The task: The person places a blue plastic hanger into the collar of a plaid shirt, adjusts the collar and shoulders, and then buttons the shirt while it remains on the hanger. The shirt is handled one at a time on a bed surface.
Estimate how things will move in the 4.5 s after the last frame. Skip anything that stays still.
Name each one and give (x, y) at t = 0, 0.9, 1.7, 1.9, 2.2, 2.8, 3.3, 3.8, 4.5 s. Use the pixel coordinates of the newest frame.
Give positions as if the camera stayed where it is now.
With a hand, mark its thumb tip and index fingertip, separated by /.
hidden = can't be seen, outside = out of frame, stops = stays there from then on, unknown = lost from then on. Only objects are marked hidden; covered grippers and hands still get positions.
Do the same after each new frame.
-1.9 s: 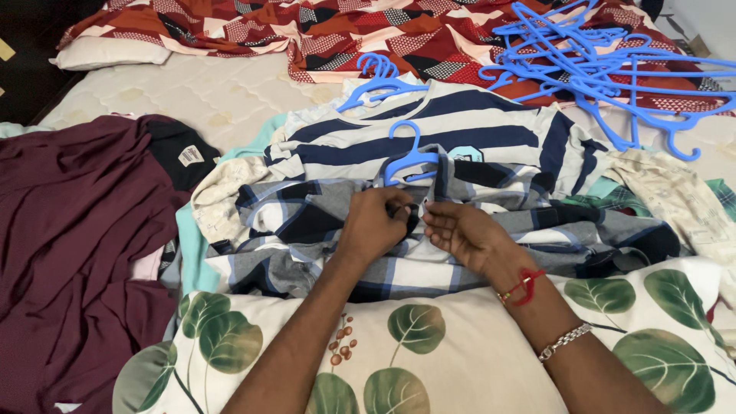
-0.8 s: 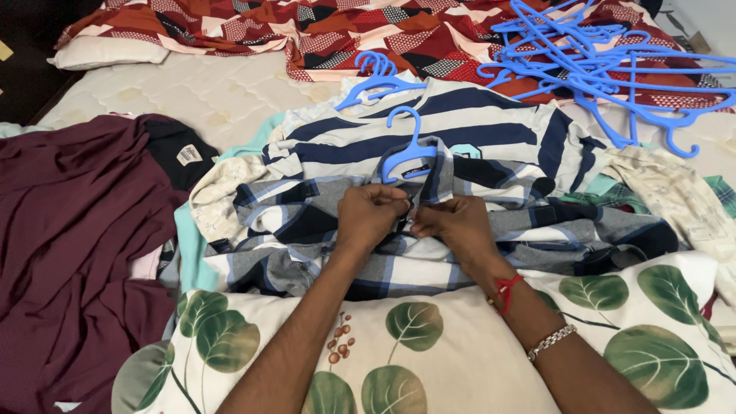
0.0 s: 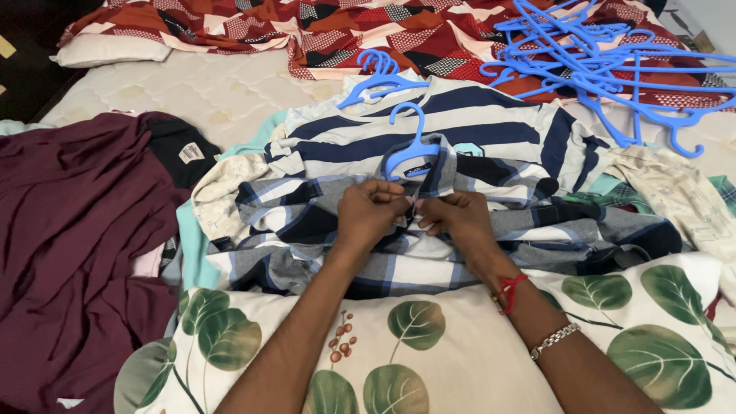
left hand: (407, 201)/(402, 194) (415, 209)/(409, 196) (426, 213)/(416, 192) (416, 214)/(408, 196) (402, 208)/(403, 195) (404, 204)/(393, 188) (406, 205)/(403, 200) (414, 195)/(415, 201) (404, 199)/(403, 195)
right hand: (424, 200)/(421, 208) (431, 195)/(432, 208) (437, 201)/(430, 207) (434, 210)/(429, 215) (431, 212)/(429, 218) (418, 212)/(416, 215) (421, 214)/(419, 215) (415, 213)/(419, 210) (412, 213)/(415, 204)

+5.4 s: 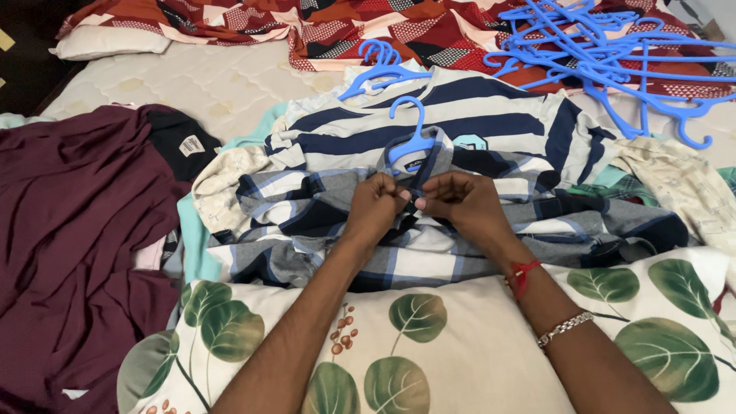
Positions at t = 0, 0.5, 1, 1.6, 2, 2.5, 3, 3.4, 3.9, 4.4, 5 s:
blue plastic hanger: (414, 141) (412, 144) (415, 144) (419, 142) (417, 153) (416, 153) (414, 159) (411, 160) (413, 153) stops
left hand: (406, 195)/(396, 196) (409, 206)/(410, 195) (393, 216)/(411, 189) (400, 208)/(397, 194) (391, 203)/(388, 161) (399, 229)/(379, 208) (378, 164)/(373, 167) (396, 149)/(396, 145) (411, 212)/(394, 216) (410, 203)/(392, 202) (403, 215)/(399, 213)
right hand: (419, 205)/(425, 191) (417, 224)/(419, 169) (452, 198)/(437, 202) (462, 197)/(457, 182) (456, 181)/(465, 126) (497, 206)/(516, 196) (452, 181)/(464, 176) (458, 183)/(451, 156) (433, 218)/(446, 207) (454, 217)/(453, 202) (451, 237)/(464, 229)

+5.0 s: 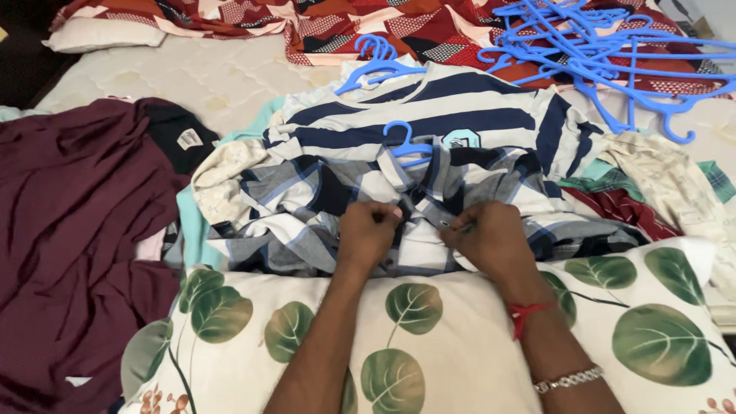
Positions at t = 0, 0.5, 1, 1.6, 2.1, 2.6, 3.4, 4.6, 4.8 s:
left hand: (398, 213)/(394, 210) (408, 220)/(392, 215) (400, 223)/(390, 220) (415, 218)/(422, 203) (411, 204)/(407, 193) (411, 205)/(410, 195) (411, 207)/(409, 199) (405, 196)/(412, 212) (406, 195)/(413, 213)
right hand: (445, 235)/(458, 227) (447, 237)/(453, 219) (461, 205)/(457, 188) (429, 213)/(428, 221) (426, 209)/(422, 210) (428, 211)/(426, 209) (427, 207)/(424, 207) (414, 217)/(422, 208) (414, 211)/(420, 209)

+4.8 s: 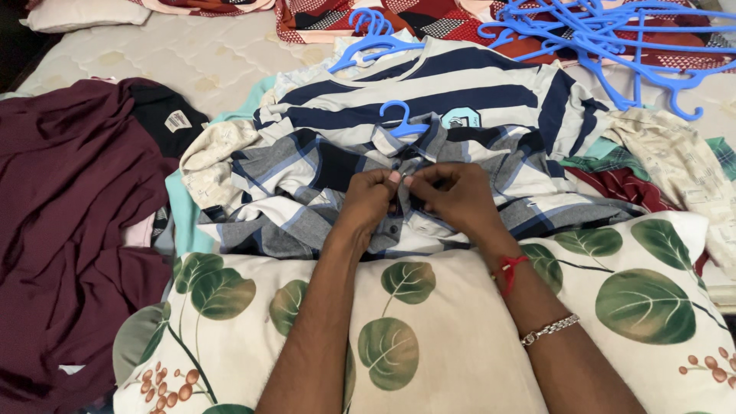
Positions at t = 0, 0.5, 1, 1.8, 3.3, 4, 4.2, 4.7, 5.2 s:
left hand: (400, 172)/(407, 189) (407, 190)/(400, 167) (420, 209)/(403, 168) (406, 206)/(383, 199) (400, 181)/(394, 182) (346, 188)/(326, 181) (380, 186)/(365, 182) (387, 179)/(375, 185) (402, 213)/(383, 203)
right hand: (408, 186)/(414, 185) (432, 164)/(427, 177) (426, 174)/(434, 147) (447, 128)/(454, 104) (430, 173)/(421, 178) (455, 215)/(471, 214) (455, 191)/(465, 197) (445, 169)/(455, 167) (394, 182)/(411, 189)

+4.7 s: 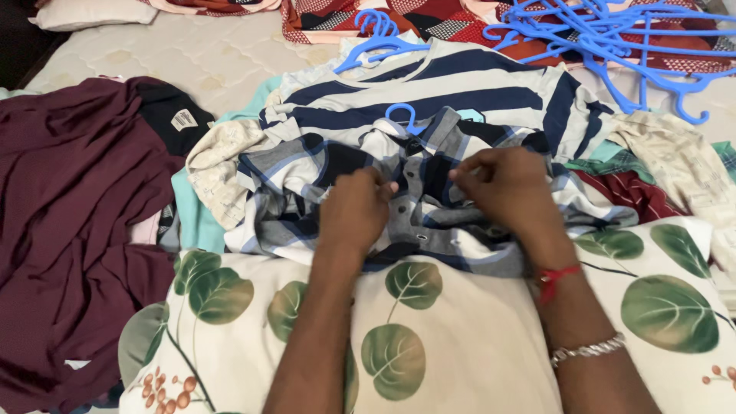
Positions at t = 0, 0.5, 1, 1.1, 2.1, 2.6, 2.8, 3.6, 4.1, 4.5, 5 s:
blue, grey and white plaid shirt: (419, 193) (417, 195) (417, 167) (417, 153) (410, 166) stops
blue plastic hanger: (412, 127) (412, 132) hidden hidden (407, 151) (407, 165) hidden hidden hidden hidden hidden
left hand: (395, 183)/(383, 190) (409, 218)/(390, 207) (422, 200)/(391, 173) (410, 203)/(381, 172) (367, 189)/(350, 174) (420, 236)/(427, 205) (371, 217)/(370, 199) (351, 183)/(329, 186) (330, 211)/(317, 198) (424, 236)/(423, 224) (424, 195)/(400, 181)
right hand: (455, 175)/(465, 172) (402, 186)/(418, 193) (445, 71)/(443, 85) (445, 39)/(448, 37) (487, 170)/(508, 172) (441, 198)/(438, 192) (469, 195)/(478, 181) (543, 156)/(542, 151) (515, 206)/(525, 177) (500, 221)/(502, 212) (485, 192)/(497, 188)

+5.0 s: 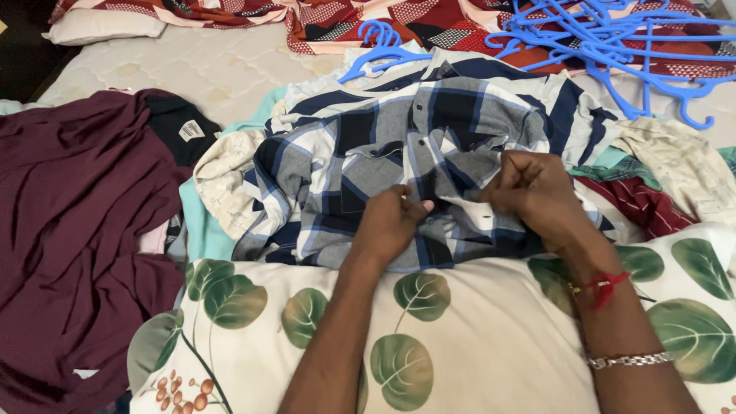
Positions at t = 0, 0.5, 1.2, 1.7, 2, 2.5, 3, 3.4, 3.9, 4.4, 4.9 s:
blue, grey and white plaid shirt: (419, 177) (417, 178) (419, 178) (422, 179) (422, 182) (423, 188) stops
blue plastic hanger: hidden hidden hidden (433, 170) (431, 171) (413, 107) (415, 108) (416, 108) (421, 119) stops
left hand: (430, 204)/(406, 189) (424, 241)/(418, 235) (406, 214)/(416, 194) (425, 199)/(406, 211) (410, 218)/(408, 183) (428, 214)/(405, 220) (425, 218)/(406, 203) (414, 220)/(396, 215) (422, 187)/(409, 192) (423, 216)/(407, 216) (424, 201)/(422, 187)
right hand: (492, 201)/(505, 198) (466, 232)/(480, 205) (478, 200)/(462, 185) (462, 200)/(474, 194) (471, 197)/(476, 193) (471, 204)/(451, 191) (476, 205)/(467, 186) (463, 194)/(470, 186) (467, 176)/(465, 183) (442, 196)/(444, 209) (442, 201)/(448, 195)

